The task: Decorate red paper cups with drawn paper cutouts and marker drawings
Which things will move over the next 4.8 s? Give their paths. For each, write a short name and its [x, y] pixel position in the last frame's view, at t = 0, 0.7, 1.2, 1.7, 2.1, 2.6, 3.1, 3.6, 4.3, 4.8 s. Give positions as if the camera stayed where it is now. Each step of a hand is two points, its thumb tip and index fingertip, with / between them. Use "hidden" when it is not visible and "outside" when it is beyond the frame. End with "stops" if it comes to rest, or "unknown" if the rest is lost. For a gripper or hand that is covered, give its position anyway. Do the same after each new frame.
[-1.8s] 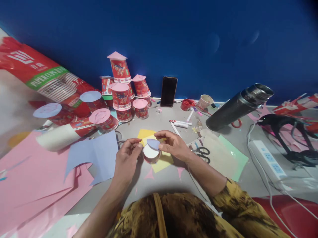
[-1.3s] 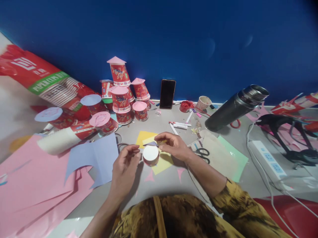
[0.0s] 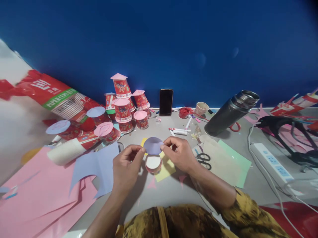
blue paper circle with drawing: [153, 146] [153, 151] [134, 154] [135, 151] [145, 145] [147, 143] [147, 144] [149, 143] stops
white glue stick: [181, 132] [181, 132] [180, 131] [179, 132] [153, 148] [155, 146] [151, 149] [153, 146] [152, 147] [153, 143]
left hand: [144, 148]/[142, 152] [145, 150]/[143, 160] [133, 151]/[127, 155] [136, 145]/[132, 140] [141, 144]/[145, 138] [142, 145]/[144, 137] [139, 143]/[142, 143] [141, 146]/[143, 143] [141, 143]/[142, 139] [142, 145]/[141, 135]
right hand: [161, 146]/[164, 151] [159, 153]/[163, 157] [185, 132]/[184, 131] [178, 136]/[179, 136] [153, 153]/[156, 153] [155, 148]/[159, 148] [153, 151]/[154, 150] [154, 150]/[156, 148] [153, 150]/[156, 148] [154, 147]/[156, 145]

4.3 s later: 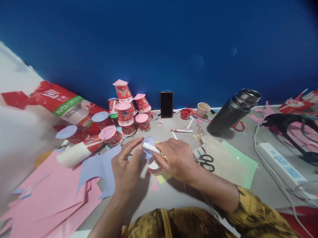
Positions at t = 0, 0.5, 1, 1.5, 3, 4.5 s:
blue paper circle with drawing: [149, 145] [149, 144] [150, 143] [150, 146] [159, 151] [154, 162]
white glue stick: [153, 149] [154, 146] [154, 147] [155, 146] [178, 132] [178, 132]
left hand: [141, 145]/[143, 141] [142, 147]/[142, 138] [141, 147]/[143, 141] [142, 147]/[145, 144] [149, 160]/[157, 155] [149, 162]/[146, 158]
right hand: [154, 152]/[157, 150] [154, 150]/[157, 148] [153, 151]/[158, 149] [155, 150]/[158, 148] [167, 145]/[169, 158] [159, 160]/[167, 165]

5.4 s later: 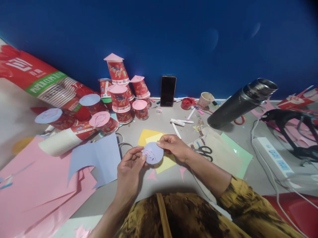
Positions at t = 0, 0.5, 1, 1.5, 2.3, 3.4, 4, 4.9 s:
left hand: [146, 154]/[142, 150] [143, 153]/[139, 147] [146, 151]/[147, 145] [149, 156]/[147, 145] [150, 157]/[149, 146] [150, 145]/[144, 152] [151, 146]/[144, 151] [154, 144]/[147, 147]
right hand: [153, 143]/[162, 147] [156, 143]/[161, 143] [150, 167]/[150, 143] [151, 164]/[149, 144] [153, 160]/[151, 144] [153, 160]/[150, 145] [152, 159]/[150, 145] [159, 145]/[156, 136]

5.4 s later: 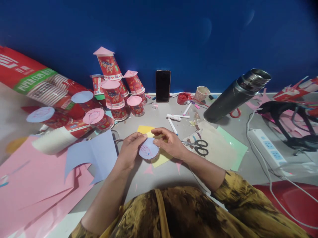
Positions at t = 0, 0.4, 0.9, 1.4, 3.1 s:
blue paper circle with drawing: [149, 148] [148, 148] [148, 148] [148, 148] [116, 104]
red paper cup: [151, 160] [151, 160] [151, 160] [149, 159] [127, 113]
left hand: [150, 137]/[145, 141] [152, 137]/[147, 138] [140, 141]/[138, 141] [146, 152]/[140, 147] [123, 111]/[106, 92]
right hand: [152, 141]/[151, 132] [152, 141]/[151, 133] [154, 139]/[153, 132] [149, 149]/[150, 133] [162, 139]/[158, 132]

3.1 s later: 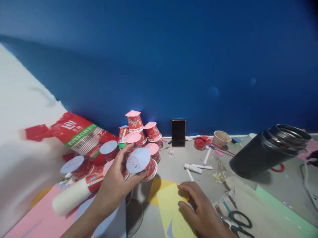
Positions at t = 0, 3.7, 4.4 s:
blue paper circle with drawing: [138, 160] [98, 136] [99, 137]
red paper cup: [147, 170] [104, 145] [105, 146]
black-handled scissors: [236, 223] [210, 212] [210, 212]
left hand: [144, 169]/[131, 146] [108, 141]/[92, 130] [108, 142]/[93, 131]
right hand: [184, 203]/[178, 191] [210, 218]/[202, 207] [209, 218]/[200, 208]

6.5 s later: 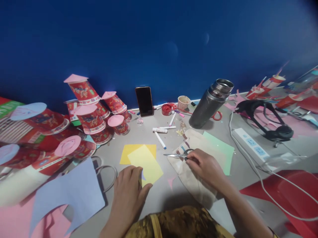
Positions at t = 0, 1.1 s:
black-handled scissors: [182, 155] [197, 144]
left hand: [144, 181]/[142, 171] [148, 177]/[149, 169]
right hand: [189, 160]/[187, 161] [202, 142]/[202, 140]

